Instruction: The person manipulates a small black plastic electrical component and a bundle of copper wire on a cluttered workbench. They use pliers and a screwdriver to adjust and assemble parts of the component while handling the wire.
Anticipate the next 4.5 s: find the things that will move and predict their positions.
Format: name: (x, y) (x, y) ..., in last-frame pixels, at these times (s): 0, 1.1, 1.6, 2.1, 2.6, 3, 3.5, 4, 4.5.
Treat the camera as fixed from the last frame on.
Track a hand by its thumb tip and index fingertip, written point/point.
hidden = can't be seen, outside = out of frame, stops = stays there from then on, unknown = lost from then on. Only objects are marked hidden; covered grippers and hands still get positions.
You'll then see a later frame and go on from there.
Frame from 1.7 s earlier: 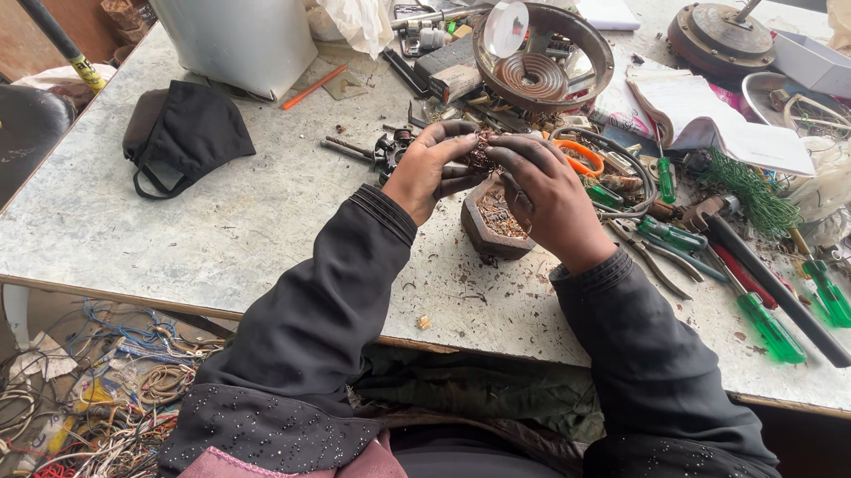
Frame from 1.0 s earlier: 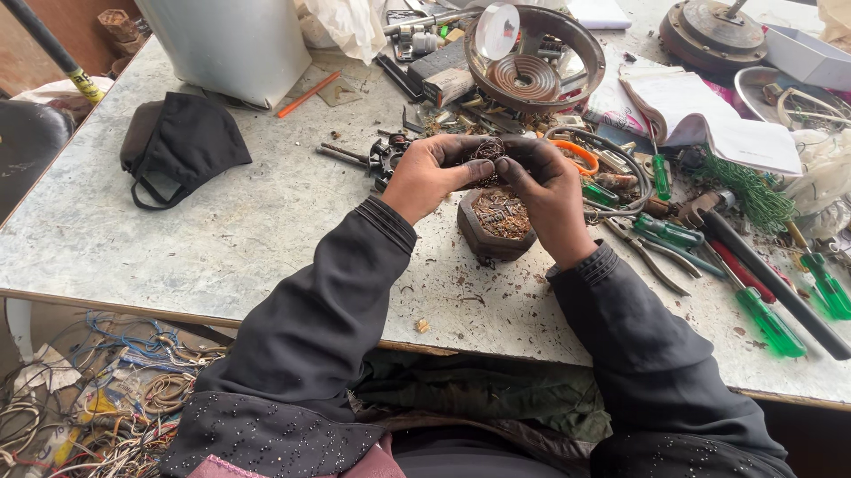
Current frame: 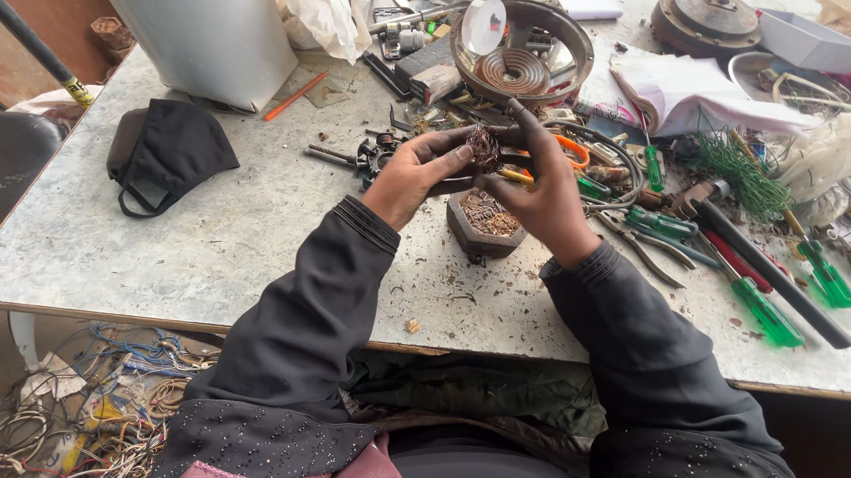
tangled copper wire bundle: (483, 147) (476, 164) (476, 166) (459, 166) (489, 153) (477, 154) (480, 150) (478, 156) (484, 205)
left hand: (461, 150)/(473, 137) (469, 167)/(474, 151) (469, 162)/(471, 153) (450, 141)/(464, 154) (475, 171)/(489, 142) (476, 171)/(485, 149) (474, 167)/(482, 148) (467, 165)/(468, 133) (415, 184)/(370, 129)
right hand: (480, 187)/(516, 102) (485, 174)/(477, 137) (487, 178)/(482, 131) (468, 192)/(463, 146) (496, 165)/(495, 141) (494, 164)/(505, 117) (491, 169)/(499, 130) (491, 168)/(495, 131) (495, 186)/(496, 172)

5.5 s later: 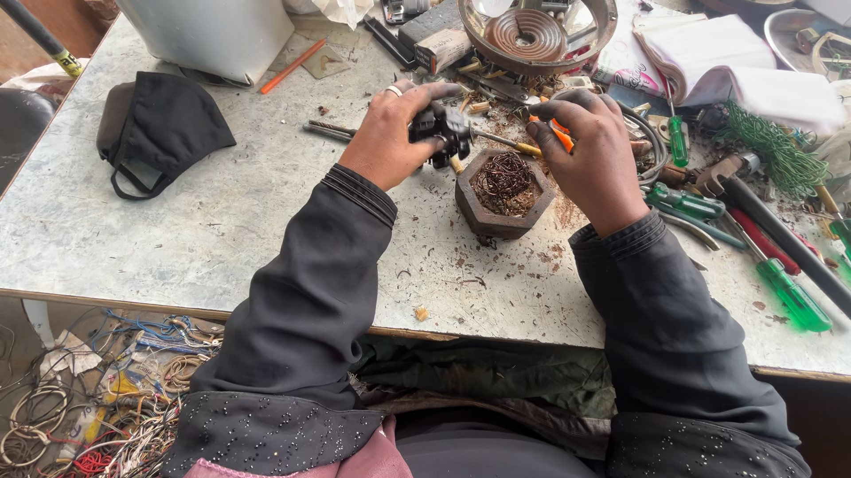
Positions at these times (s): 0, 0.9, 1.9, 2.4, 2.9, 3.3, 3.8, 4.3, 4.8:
black plastic motor stator: (440, 133) (470, 102) (479, 106) (464, 116) (460, 125) (462, 125) (458, 130) (427, 107) (405, 87)
left hand: (445, 143)/(457, 87) (451, 137)/(464, 111) (474, 142)/(485, 104) (440, 98)/(454, 100) (434, 94)/(457, 116) (443, 103)/(453, 111) (446, 113)/(455, 110) (403, 88)/(414, 90) (387, 80)/(404, 71)
right hand: (533, 127)/(539, 112) (508, 144)/(506, 113) (533, 141)/(538, 99) (519, 127)/(531, 84) (516, 141)/(509, 108) (515, 148)/(510, 113) (613, 113)/(613, 89) (663, 126)/(667, 114) (710, 222)/(714, 205)

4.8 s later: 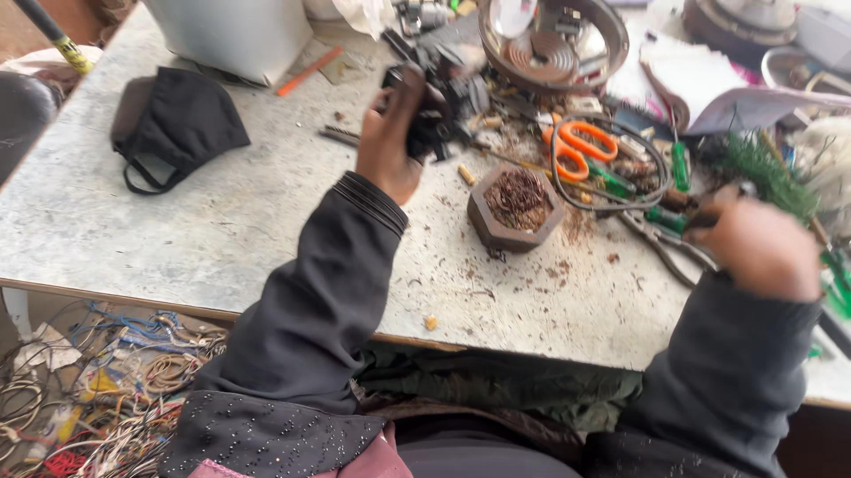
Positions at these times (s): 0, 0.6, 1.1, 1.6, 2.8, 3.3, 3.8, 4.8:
black plastic motor stator: (436, 100) (453, 142) (462, 143) (460, 147) (444, 141) (460, 152) (465, 162) (435, 193)
metal long-nose pliers: (661, 243) (661, 243) (661, 243) (624, 261) (529, 190) (562, 184) (579, 168) (500, 228)
left hand: (418, 92)/(428, 84) (441, 121)/(452, 109) (455, 124)/(459, 112) (458, 126)/(463, 120) (434, 102)/(439, 112) (449, 108)/(460, 141) (465, 126)/(467, 140) (461, 171)/(452, 184)
right hand: (696, 245)/(700, 230) (656, 251)/(670, 224) (681, 238)/(708, 226) (654, 262)/(659, 242) (536, 236)/(542, 204) (548, 239)/(531, 217) (582, 219)/(540, 230) (517, 291)/(502, 260)

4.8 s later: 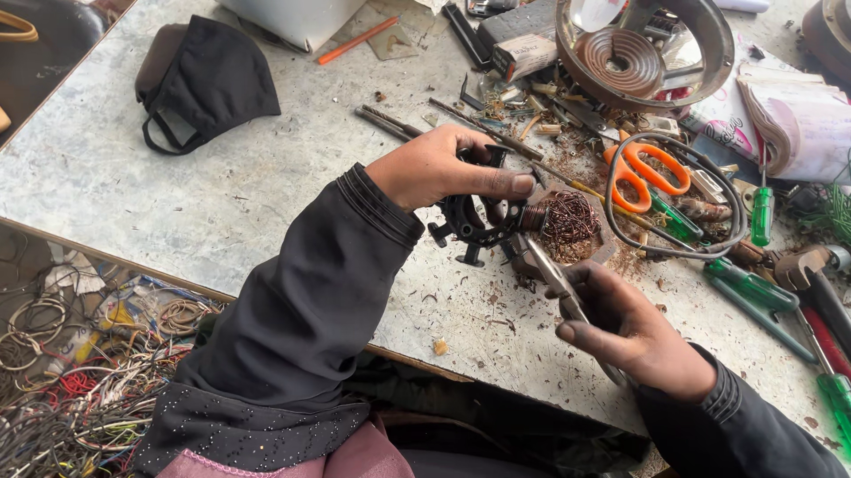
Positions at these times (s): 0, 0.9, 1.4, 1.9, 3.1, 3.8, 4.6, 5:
black plastic motor stator: (484, 206) (513, 182) (527, 178) (554, 220) (513, 187) (491, 211) (503, 226) (539, 213)
metal long-nose pliers: (561, 288) (592, 291) (622, 254) (632, 250) (605, 257) (563, 271) (605, 249) (645, 230)
left hand: (520, 188)/(506, 196) (522, 153)/(516, 165) (535, 192)/(522, 163) (545, 228)/(546, 213) (487, 129)/(533, 158) (478, 134)/(526, 172) (482, 143)/(517, 176) (499, 155)/(524, 167)
right hand: (560, 331)/(548, 288) (582, 315)/(610, 278) (613, 289)/(596, 258) (622, 280)/(602, 250) (596, 284)/(587, 250) (568, 316)/(575, 269) (604, 276)/(617, 232) (644, 237)/(663, 200)

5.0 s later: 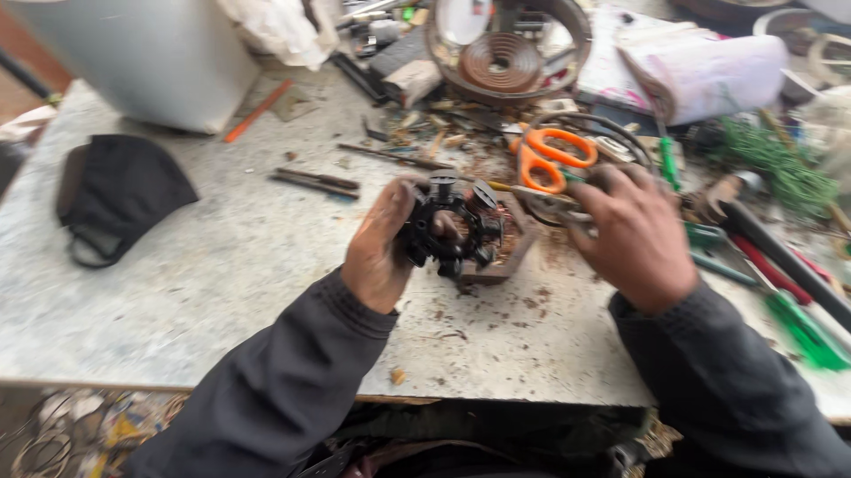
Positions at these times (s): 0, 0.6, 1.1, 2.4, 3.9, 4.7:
black plastic motor stator: (452, 228) (481, 243) (466, 240) (420, 228) (406, 204) (420, 212)
metal long-nose pliers: (565, 212) (565, 237) (565, 259) stops
small green-handled screwdriver: (664, 149) (664, 149) hidden (589, 255) (502, 280) (518, 287)
left hand: (396, 187)/(428, 190) (433, 221)/(471, 186) (447, 216)/(457, 185) (383, 196)/(409, 183) (380, 187)/(375, 149) (386, 178)/(410, 188)
right hand: (561, 221)/(566, 183) (523, 286)/(526, 244) (627, 184)/(644, 143) (601, 261)/(581, 236) (516, 307)/(491, 259) (544, 305)/(514, 276)

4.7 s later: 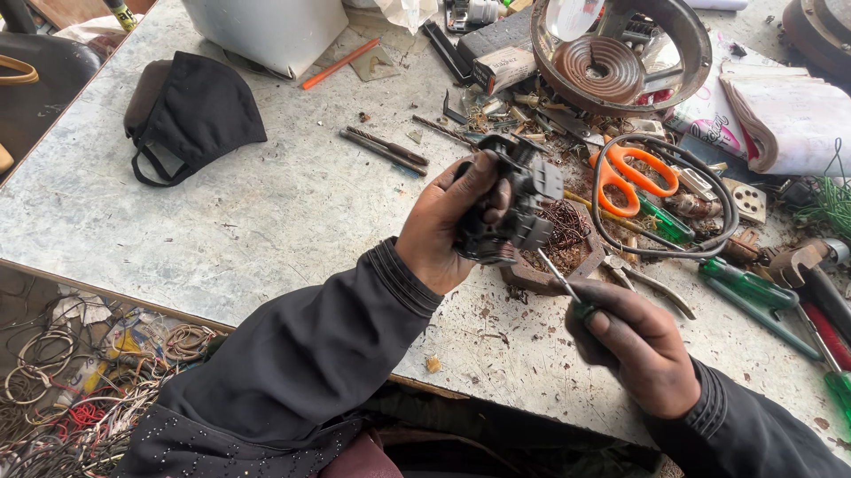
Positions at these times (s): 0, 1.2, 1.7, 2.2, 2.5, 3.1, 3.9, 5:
black plastic motor stator: (505, 202) (518, 216) (503, 260) (505, 217) (508, 214) (495, 228) (499, 218) (510, 227)
small green-handled screwdriver: (576, 300) (573, 294) (548, 324) (570, 305) (576, 312) (566, 317) (553, 298) (568, 302)
left hand: (482, 160)/(498, 176) (493, 174)/(510, 187) (520, 225)/(530, 228) (483, 169)/(501, 182) (484, 165)/(502, 181) (493, 174)/(502, 189) (485, 167)/(495, 181) (500, 191)/(537, 194)
right hand: (600, 325)/(575, 288) (586, 315)/(575, 276) (577, 326)/(546, 317) (588, 328)/(572, 295) (590, 335)/(574, 297) (583, 337)/(557, 299) (555, 324)/(547, 286) (568, 325)/(556, 283)

